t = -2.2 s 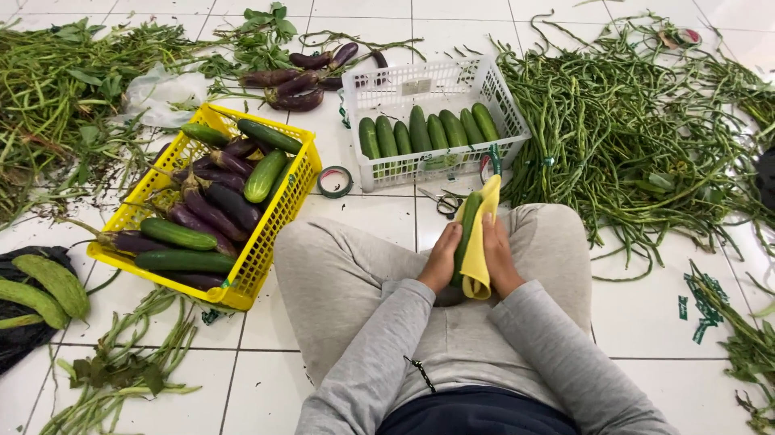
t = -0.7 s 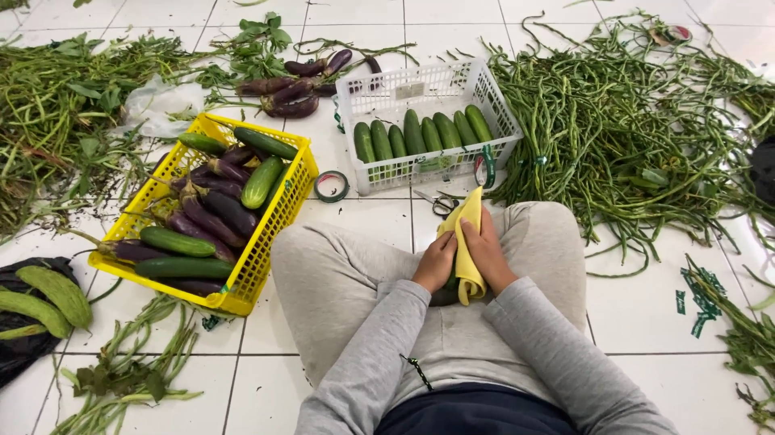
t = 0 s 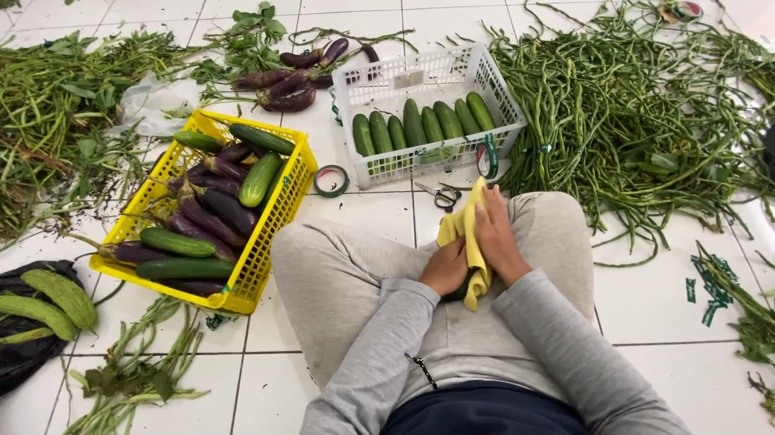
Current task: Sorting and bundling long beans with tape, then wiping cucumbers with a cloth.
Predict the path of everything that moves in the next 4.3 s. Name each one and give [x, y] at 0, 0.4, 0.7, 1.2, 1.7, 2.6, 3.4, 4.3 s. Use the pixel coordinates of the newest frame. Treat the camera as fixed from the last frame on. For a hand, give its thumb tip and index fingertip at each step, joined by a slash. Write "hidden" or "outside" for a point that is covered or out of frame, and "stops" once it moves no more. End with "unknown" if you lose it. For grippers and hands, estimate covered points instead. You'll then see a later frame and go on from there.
green cucumber: [461, 285] [465, 282] [467, 280] [445, 247] [424, 215] [482, 263] [429, 234] [468, 260]
yellow cloth: [469, 242] [440, 252] [469, 238] [445, 237] [443, 240] [483, 236] [445, 256] [461, 238]
left hand: [471, 238]/[476, 241] [413, 219]/[428, 218] [469, 237]/[484, 232] [433, 225]/[450, 221] [421, 219]/[439, 217] [498, 259]/[497, 255] [446, 220]/[439, 220] [483, 274]/[473, 242]
right hand: [475, 209]/[480, 186] [427, 248]/[424, 218] [479, 213]/[486, 193] [440, 238]/[438, 209] [430, 255]/[425, 225] [519, 195]/[522, 199] [429, 269]/[442, 211] [475, 212]/[471, 217]

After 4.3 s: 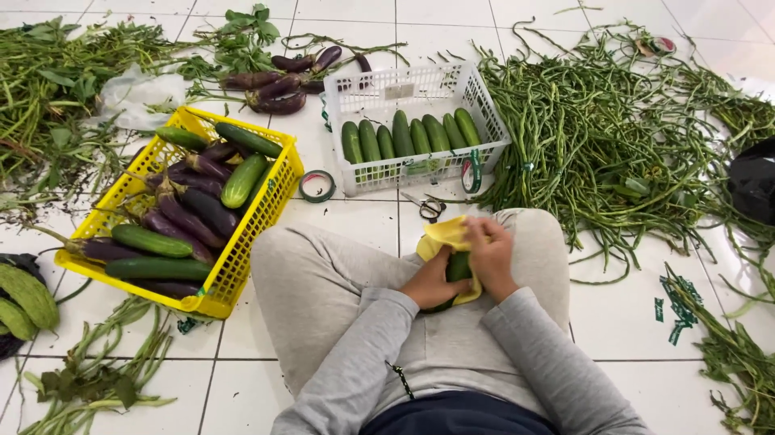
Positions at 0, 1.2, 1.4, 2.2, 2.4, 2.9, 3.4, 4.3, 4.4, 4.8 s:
green cucumber: [457, 268] [458, 260] [456, 256] [431, 258] [433, 251] [453, 254] [467, 269] [459, 257] [458, 254] [444, 252]
yellow cloth: [451, 247] [461, 235] [469, 246] [433, 238] [440, 234] [462, 237] [471, 244] [467, 247] [469, 246] [460, 240]
left hand: [471, 283]/[462, 251] [466, 276]/[456, 257] [469, 275]/[455, 256] [458, 263]/[443, 244] [453, 254]/[435, 237] [464, 265]/[450, 240] [471, 285]/[463, 246] [462, 271]/[456, 241] [461, 272]/[448, 231] [457, 256]/[442, 223]
right hand: [466, 222]/[461, 226] [479, 214]/[480, 219] [477, 216]/[473, 223] [443, 252]/[426, 237] [444, 242]/[436, 215] [462, 227]/[468, 215] [512, 217]/[495, 236] [471, 226]/[470, 209] [472, 223]/[471, 207] [453, 229]/[482, 194]

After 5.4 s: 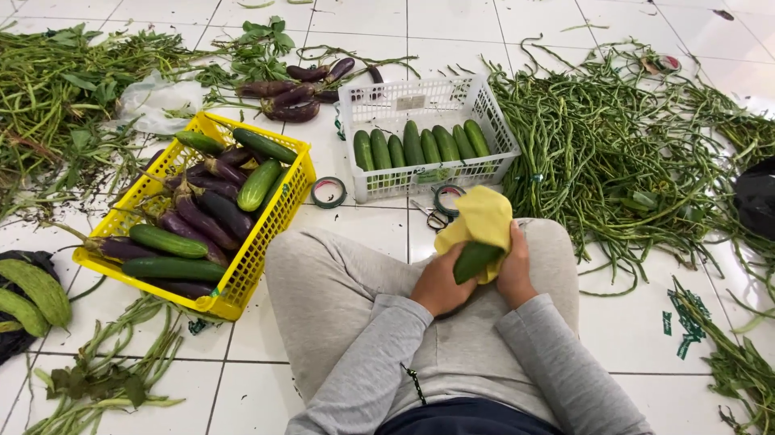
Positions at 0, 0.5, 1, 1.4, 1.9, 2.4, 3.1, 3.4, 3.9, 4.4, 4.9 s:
green cucumber: [475, 259] [462, 257] [462, 268] [457, 266] [449, 274] [461, 290] [427, 218] [439, 237] [464, 263] hidden hidden
yellow cloth: [478, 225] [489, 227] [469, 237] [468, 232] [452, 222] [461, 240] [441, 257] [466, 255] [496, 273] [473, 256] [454, 244]
left hand: [475, 277]/[471, 246] [471, 268]/[462, 247] [468, 277]/[464, 254] [459, 270]/[459, 256] [453, 250]/[454, 243] [427, 251]/[431, 235] [458, 266]/[433, 223] [463, 257]/[435, 217] [462, 274]/[457, 274] [461, 275]/[449, 255] [459, 262]/[440, 250]
right hand: [517, 222]/[499, 217] [496, 232]/[492, 215] [494, 222]/[488, 233] [478, 233]/[482, 225] [467, 236]/[467, 210] [474, 236]/[488, 204] [475, 234]/[462, 223] [512, 231]/[503, 238] [534, 232]/[530, 255] [491, 214]/[501, 233] [466, 214]/[468, 201]

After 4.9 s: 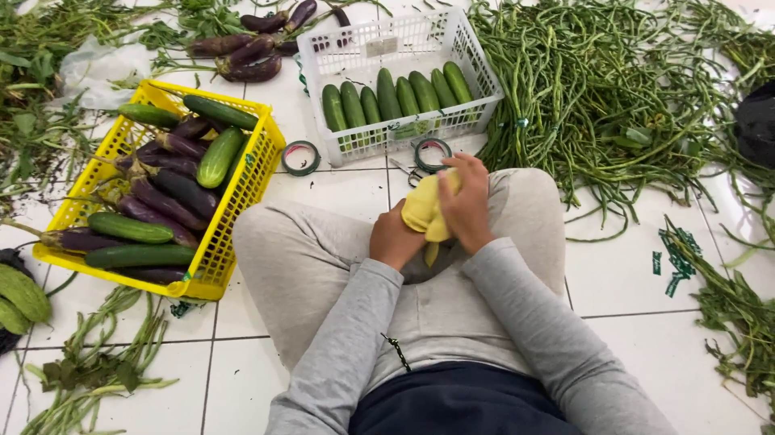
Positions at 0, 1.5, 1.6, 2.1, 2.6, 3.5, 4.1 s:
green cucumber: hidden [450, 212] [450, 212] [442, 219] [446, 224] [427, 151] [400, 96]
yellow cloth: [430, 210] [448, 187] [449, 185] [429, 182] [460, 183] [430, 111] [407, 104]
left hand: [438, 229]/[418, 217] [453, 236]/[434, 217] [453, 236]/[435, 217] [421, 234]/[422, 213] [445, 245]/[436, 214] [434, 158]/[417, 128] [405, 116]/[399, 109]
right hand: [440, 176]/[442, 161] [493, 171]/[474, 170] [492, 171]/[474, 170] [478, 181]/[475, 186] [464, 184]/[472, 197] [476, 103]/[437, 78] [422, 99]/[422, 72]

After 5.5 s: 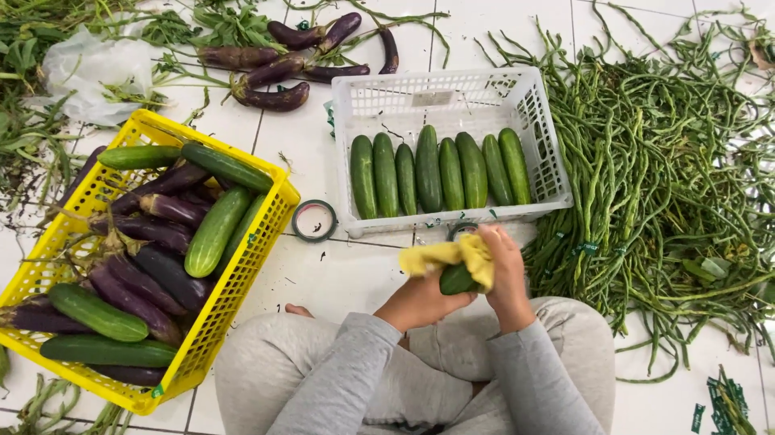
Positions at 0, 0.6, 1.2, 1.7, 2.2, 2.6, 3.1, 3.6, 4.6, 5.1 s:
green cucumber: [458, 278] [473, 274] [490, 269] [481, 296] [462, 257] [471, 261] [451, 256] [448, 272] [430, 295] [458, 268]
yellow cloth: [458, 257] [428, 219] [472, 233] [445, 269] [467, 238] [487, 237] [484, 220] [454, 241] [461, 289] [468, 235]
left hand: [465, 297]/[454, 277] [376, 236]/[426, 224] [465, 257]/[478, 236] [470, 279]/[466, 255] [428, 236]/[430, 252] [462, 258]/[459, 269] [455, 262]/[453, 250] [444, 287]/[443, 252] [452, 314]/[447, 286] [466, 289]/[466, 264]
right hand: [486, 224]/[481, 236] [405, 290]/[392, 254] [527, 227]/[487, 205] [520, 234]/[487, 225] [535, 239]/[508, 223] [513, 223]/[518, 218] [468, 250]/[516, 206] [454, 243]/[465, 223] [501, 236]/[496, 262] [519, 229]/[499, 201]

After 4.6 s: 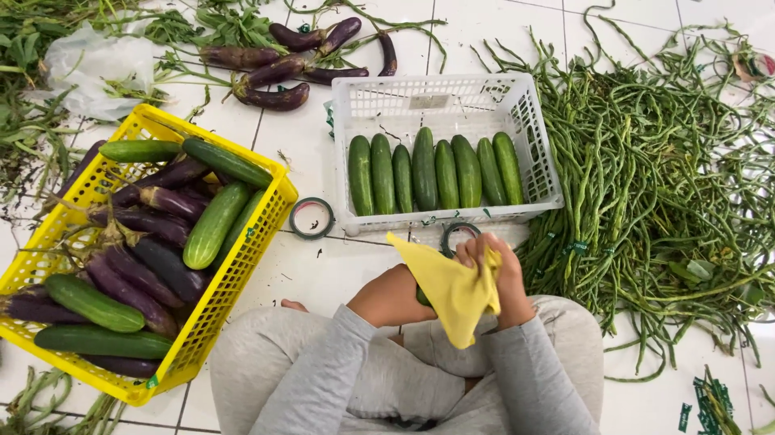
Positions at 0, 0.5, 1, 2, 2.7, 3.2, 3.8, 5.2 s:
green cucumber: [424, 294] [451, 267] hidden hidden hidden hidden hidden [376, 368]
yellow cloth: [454, 288] [461, 234] [410, 219] [452, 343] outside outside outside [425, 375]
left hand: [445, 311]/[440, 285] [459, 286]/[459, 263] [399, 241]/[415, 228] [450, 362]/[447, 321] [416, 422]/[417, 384] [431, 434]/[397, 412] [387, 418]/[374, 379] [380, 378]/[368, 339]
right hand: [492, 236]/[488, 261] [511, 229]/[491, 202] [412, 272]/[416, 222] [471, 382]/[474, 317] outside outside outside [458, 378]/[447, 362]

